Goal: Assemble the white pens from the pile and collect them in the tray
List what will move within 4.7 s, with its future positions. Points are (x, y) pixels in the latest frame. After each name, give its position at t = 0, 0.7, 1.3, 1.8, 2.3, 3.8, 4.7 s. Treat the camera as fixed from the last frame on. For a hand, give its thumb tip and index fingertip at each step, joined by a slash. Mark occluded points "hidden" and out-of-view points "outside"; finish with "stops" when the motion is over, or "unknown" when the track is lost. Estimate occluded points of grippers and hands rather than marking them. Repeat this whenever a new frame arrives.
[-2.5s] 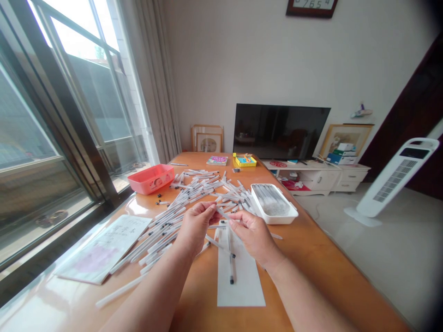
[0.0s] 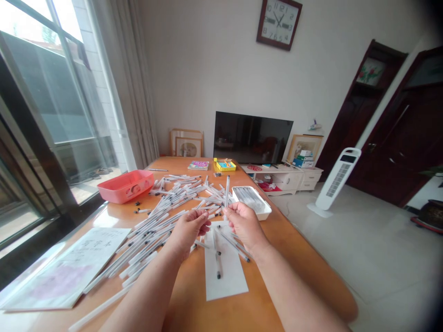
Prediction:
white pen: (227, 196) (254, 195) hidden hidden hidden hidden hidden
left hand: (212, 212)/(208, 219) (208, 210)/(205, 218) (207, 209)/(205, 217) (204, 208)/(202, 216) stops
right hand: (225, 208)/(226, 212) (257, 197)/(258, 200) (260, 197)/(257, 198) (258, 196)/(256, 196) (228, 221)/(225, 221) (233, 221)/(231, 224) (233, 225)/(235, 227)

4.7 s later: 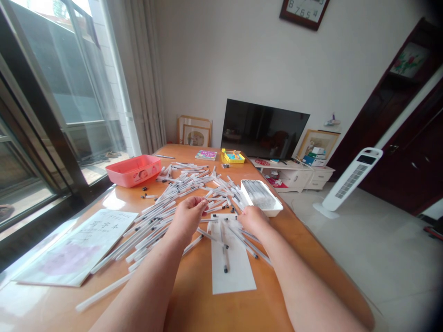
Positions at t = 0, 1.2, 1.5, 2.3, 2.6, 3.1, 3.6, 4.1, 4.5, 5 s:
thin black ink refill: hidden hidden hidden (251, 201) (251, 202) (253, 202) (253, 202) (264, 198) (269, 196) (271, 196)
left hand: (210, 199)/(208, 205) (221, 204)/(220, 212) (229, 213)/(229, 218) (210, 205)/(209, 204) (212, 211)/(212, 210) (209, 213)/(211, 211) (205, 211)/(208, 208) (234, 220)/(236, 219) (257, 221)/(256, 221) (254, 219)/(254, 219)
right hand: (241, 219)/(242, 221) (235, 209)/(233, 212) (239, 204)/(233, 201) (257, 198)/(260, 197) (261, 197)/(265, 194) (262, 197)/(266, 195) (264, 196)/(268, 194) (280, 191)/(283, 191) (284, 191)/(287, 192) (288, 190)/(290, 190)

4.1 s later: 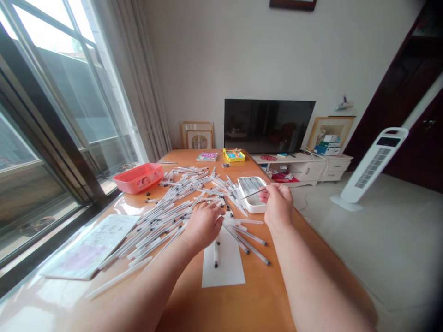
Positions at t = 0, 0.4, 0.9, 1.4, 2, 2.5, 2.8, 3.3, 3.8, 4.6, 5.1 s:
translucent white pen barrel: (249, 221) (250, 221) (247, 215) (204, 199) (205, 204) (206, 204) (206, 204) (211, 204) (219, 204) (215, 207) (208, 206)
thin black ink refill: (254, 194) (258, 192) (260, 191) (247, 195) (235, 196) (235, 196) (233, 195) (224, 200) hidden hidden hidden
left hand: (223, 218)/(226, 216) (249, 217)/(249, 217) (246, 215)/(247, 216) (205, 198)/(201, 196) (199, 204)/(197, 203) (200, 203)/(198, 203) (199, 203)/(197, 203) (203, 204)/(201, 204) (207, 202)/(206, 203) (210, 210)/(212, 213) (206, 209)/(209, 212)
right hand: (268, 186)/(273, 186) (273, 186)/(276, 186) (276, 184)/(279, 184) (259, 188)/(263, 187) (248, 190)/(253, 191) (246, 191)/(251, 191) (245, 191)/(248, 192) (236, 194)/(236, 195) (227, 199)/(226, 199) (233, 207)/(231, 206) (234, 215)/(233, 217)

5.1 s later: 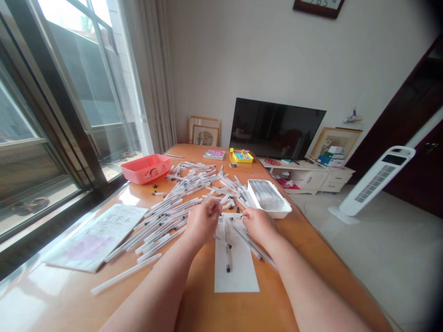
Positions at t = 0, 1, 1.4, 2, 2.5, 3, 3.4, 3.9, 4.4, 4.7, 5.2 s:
translucent white pen barrel: (218, 205) (217, 204) (218, 205) (229, 211) (231, 212) (231, 212) (232, 214) (232, 213) (235, 214) stops
left hand: (221, 209)/(222, 212) (220, 208)/(220, 212) (221, 210)/(221, 211) (227, 215)/(230, 215) (227, 217)/(230, 216) (228, 218)/(230, 220) (227, 219)/(229, 222) (228, 219)/(228, 225) (230, 219)/(229, 227) (230, 219)/(230, 226) (231, 220)/(232, 225)
right hand: (245, 217)/(243, 219) (246, 219)/(243, 217) (245, 219)/(245, 219) (246, 208)/(244, 208) (246, 211)/(244, 210) (245, 212)/(243, 211) (244, 213)/(243, 211) (243, 211)/(243, 212) (243, 207)/(248, 219) (249, 201)/(248, 219) (245, 205)/(249, 219)

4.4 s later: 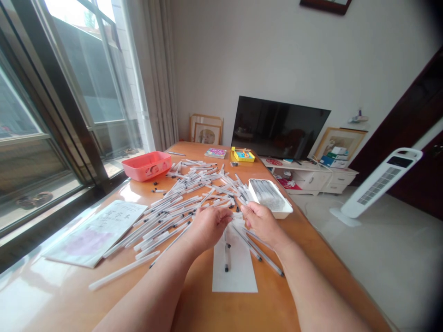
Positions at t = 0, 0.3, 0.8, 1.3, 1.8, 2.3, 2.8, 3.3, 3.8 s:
right hand: (243, 206)/(248, 219) (249, 201)/(248, 218) (245, 205)/(249, 219) (244, 206)/(246, 216) (249, 203)/(249, 218) (245, 204)/(251, 218) (247, 204)/(252, 217) (247, 203)/(251, 217) (250, 200)/(250, 215)

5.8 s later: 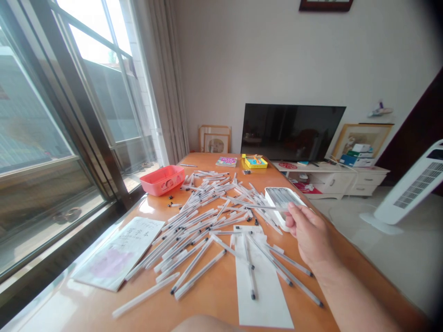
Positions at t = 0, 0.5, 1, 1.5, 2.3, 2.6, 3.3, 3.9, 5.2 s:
translucent white pen barrel: (269, 207) (269, 208) (283, 207) (286, 205) (289, 206) (287, 208) (288, 207) (286, 208) (266, 212)
right hand: (291, 204)/(290, 218) (291, 205)/(290, 216) (300, 203)/(299, 213) (305, 202)/(302, 213) (308, 201)/(305, 214) (304, 201)/(304, 216) (307, 201)/(305, 216) (305, 202)/(304, 217) (292, 207)/(289, 219)

